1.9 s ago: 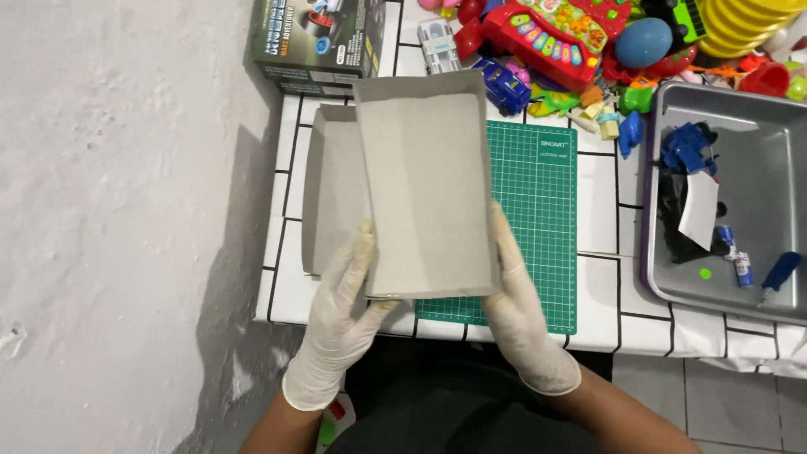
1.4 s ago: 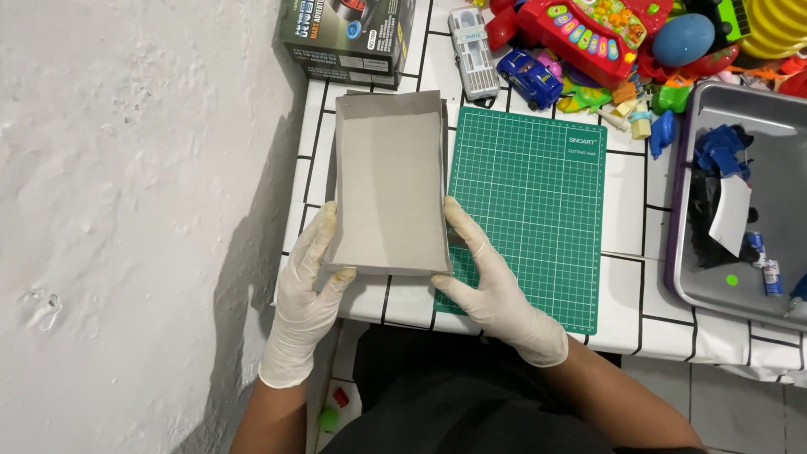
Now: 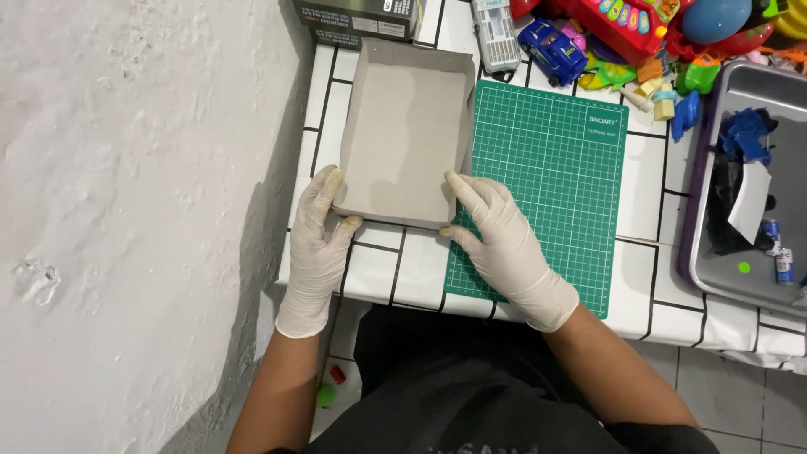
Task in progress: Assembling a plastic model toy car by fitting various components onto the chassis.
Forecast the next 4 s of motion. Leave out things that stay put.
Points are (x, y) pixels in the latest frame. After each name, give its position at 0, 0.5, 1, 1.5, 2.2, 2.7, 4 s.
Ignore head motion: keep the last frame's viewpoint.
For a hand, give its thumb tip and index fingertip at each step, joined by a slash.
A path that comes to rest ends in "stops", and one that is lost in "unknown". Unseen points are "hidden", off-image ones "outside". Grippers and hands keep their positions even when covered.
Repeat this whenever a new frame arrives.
grey cardboard box half with white outside: (406, 135) (405, 135) (406, 134) (404, 132) (405, 128) (406, 135) (388, 152)
black plastic car chassis: (725, 206) (725, 206) (725, 206) (725, 206) (725, 206) (725, 206) (733, 185)
left hand: (358, 215)/(334, 173) (360, 213)/(335, 172) (356, 213)/(339, 174) (354, 210)/(338, 174) (426, 223)/(423, 210) (430, 231)/(424, 222) (542, 237)/(547, 212)
right hand: (446, 231)/(450, 172) (445, 238)/(449, 168) (445, 226)/(449, 172) (444, 221)/(443, 170) (447, 224)/(437, 181) (438, 240)/(435, 205) (733, 198)/(740, 199)

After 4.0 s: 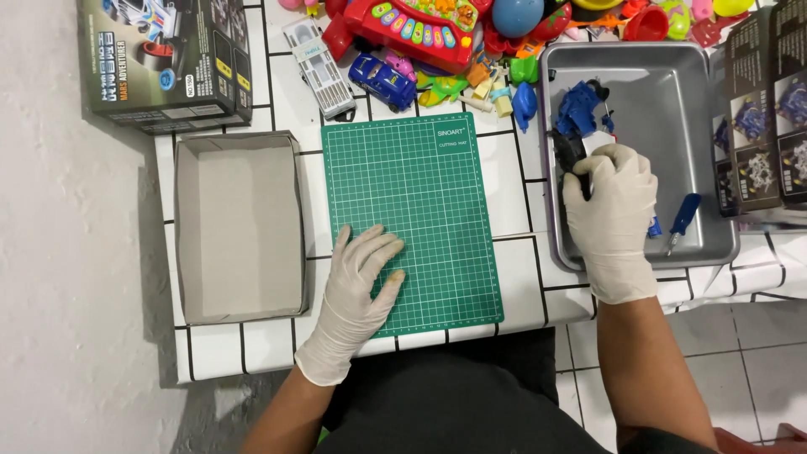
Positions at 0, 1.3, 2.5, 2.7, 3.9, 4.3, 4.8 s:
black plastic car chassis: (574, 164) (496, 230) (420, 214) (421, 215) (404, 208) stops
left hand: (402, 269)/(400, 244) (405, 258)/(394, 215) (412, 275)/(402, 203) (417, 269)/(409, 200) (414, 259)/(398, 192) stops
right hand: (577, 175)/(582, 176) (515, 211)/(515, 202) (461, 187)/(458, 179) (451, 191)/(444, 178) (426, 221)/(421, 180) (428, 224)/(427, 200) (428, 222)/(428, 204)

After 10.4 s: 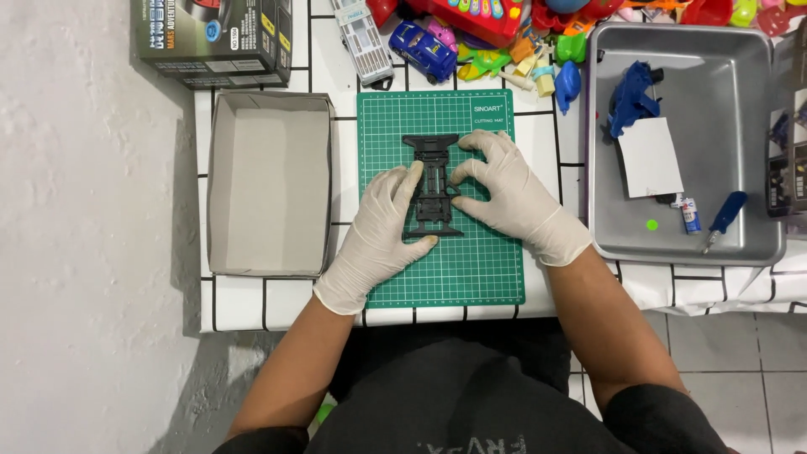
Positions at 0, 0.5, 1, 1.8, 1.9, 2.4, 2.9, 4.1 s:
black plastic car chassis: (432, 185) (436, 188) (437, 185) (435, 178) (435, 179) (430, 163) stops
blue plastic car body shell: (632, 97) (629, 97) (637, 77) (689, 107) (697, 102) (523, 203) (500, 198) (480, 156)
left hand: (436, 237)/(421, 159) (442, 231)/(419, 160) (438, 226)/(422, 164) (436, 220)/(423, 162) (436, 219)/(423, 162) (462, 229)/(458, 174) (494, 216)/(499, 192) (474, 175)/(473, 151)
right hand: (455, 201)/(456, 181) (589, 145)/(624, 88) (649, 112)/(648, 86) (724, 125)/(724, 118) (730, 121)/(729, 114) (558, 180)/(542, 178) (517, 215)/(504, 170) (502, 199)/(501, 204)

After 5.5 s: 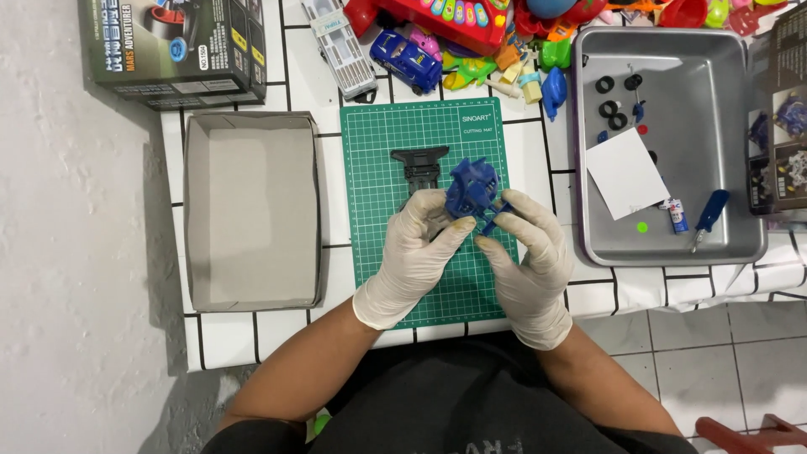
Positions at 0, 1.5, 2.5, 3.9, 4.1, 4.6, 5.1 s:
black plastic car chassis: (421, 183) (421, 183) (421, 183) (427, 198) stops
blue plastic car body shell: (473, 192) (511, 218) (506, 222) (473, 195) (473, 197) (474, 203) (473, 208)
left hand: (481, 222)/(469, 201) (508, 264)/(502, 204) (495, 236)/(498, 213) (438, 231)/(434, 176) (439, 233)/(435, 181) stops
right hand: (475, 231)/(502, 214) (495, 246)/(510, 210) (483, 241)/(494, 220) (480, 238)/(485, 209) (479, 241)/(484, 205) (482, 244)/(480, 221) (483, 246)/(476, 229)

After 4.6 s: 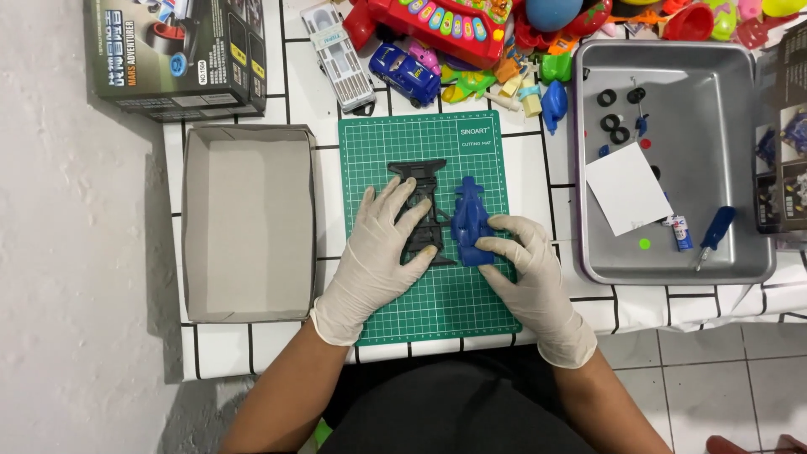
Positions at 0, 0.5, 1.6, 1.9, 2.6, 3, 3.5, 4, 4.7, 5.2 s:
white-backed sticker sheet: (628, 188) (628, 188) (628, 188) (628, 188) (628, 188) (628, 188) (608, 196) (649, 178) (699, 107) (696, 111)
left hand: (436, 248)/(431, 201) (437, 249)/(431, 204) (438, 251)/(432, 205) (438, 251)/(432, 205) (437, 253)/(433, 205) (429, 239)/(418, 194) (429, 233)/(419, 195) (428, 233)/(419, 199) (423, 226)/(422, 204) (423, 226)/(422, 207)
right hand: (480, 261)/(477, 239) (481, 263)/(473, 247) (473, 261)/(474, 236) (476, 260)/(473, 231) (485, 255)/(476, 230) (640, 206)/(671, 187) (599, 209)/(639, 194) (666, 178)/(679, 165) (690, 148)/(667, 147) (655, 167)/(655, 179)

